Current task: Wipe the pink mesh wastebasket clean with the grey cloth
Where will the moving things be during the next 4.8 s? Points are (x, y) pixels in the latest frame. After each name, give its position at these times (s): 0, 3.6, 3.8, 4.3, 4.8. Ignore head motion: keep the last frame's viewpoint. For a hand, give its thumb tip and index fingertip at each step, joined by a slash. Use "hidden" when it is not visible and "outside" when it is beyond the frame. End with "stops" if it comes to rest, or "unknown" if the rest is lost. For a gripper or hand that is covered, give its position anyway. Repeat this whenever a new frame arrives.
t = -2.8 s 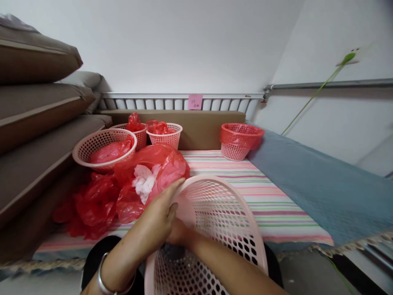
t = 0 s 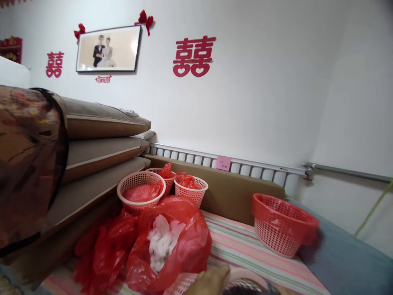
pink mesh wastebasket: (224, 284) outside outside outside outside
left hand: outside/(228, 271) (188, 257)/(194, 240) (203, 255)/(208, 246) (203, 242)/(205, 247) (198, 249)/(201, 253)

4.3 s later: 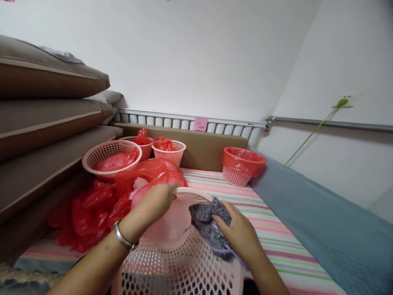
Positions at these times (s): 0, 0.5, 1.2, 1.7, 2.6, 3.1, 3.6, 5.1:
pink mesh wastebasket: (179, 246) (178, 248) (188, 245) (184, 240) (193, 231) (193, 233) (209, 235) (195, 225)
grey cloth: (212, 225) (220, 248) (215, 213) (222, 244) (218, 211) (222, 231) (230, 205) (222, 223)
left hand: (174, 193)/(176, 196) (169, 199)/(171, 201) (182, 187)/(184, 187) (173, 189)/(174, 193) (196, 183)/(194, 180) (190, 184)/(189, 182) (194, 187)/(193, 188) (178, 199)/(186, 193)
right hand: (217, 213)/(215, 202) (228, 235)/(230, 224) (221, 203)/(220, 191) (232, 232)/(233, 223) (224, 202)/(224, 193) (232, 218)/(233, 213) (233, 195)/(230, 184) (228, 220)/(227, 208)

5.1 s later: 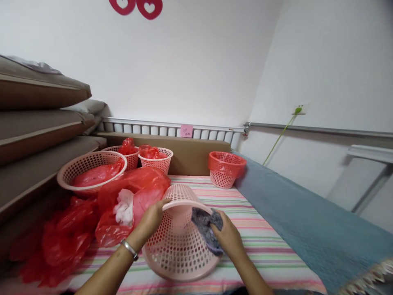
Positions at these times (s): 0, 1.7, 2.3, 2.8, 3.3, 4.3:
pink mesh wastebasket: (182, 233) (183, 245) (179, 244) (183, 245) (177, 240) (174, 252)
grey cloth: (208, 227) (211, 224) (208, 244) (217, 233) (208, 228) (206, 228)
left hand: (163, 208)/(172, 201) (166, 199)/(172, 194) (180, 190)/(177, 188) (171, 198)/(172, 197) (167, 190)/(165, 192) (166, 196)/(167, 196)
right hand: (213, 223)/(212, 211) (217, 217)/(219, 208) (215, 233)/(220, 228) (218, 222)/(218, 210) (212, 218)/(214, 211) (209, 218)/(207, 207)

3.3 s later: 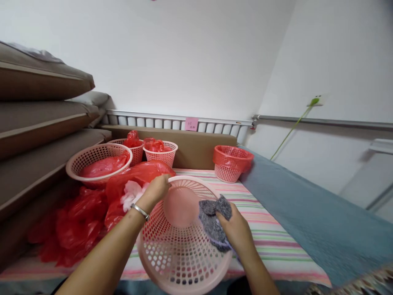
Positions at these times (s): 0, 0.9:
pink mesh wastebasket: (184, 231) (182, 242)
right hand: (219, 211)/(221, 204) (217, 211)/(215, 200)

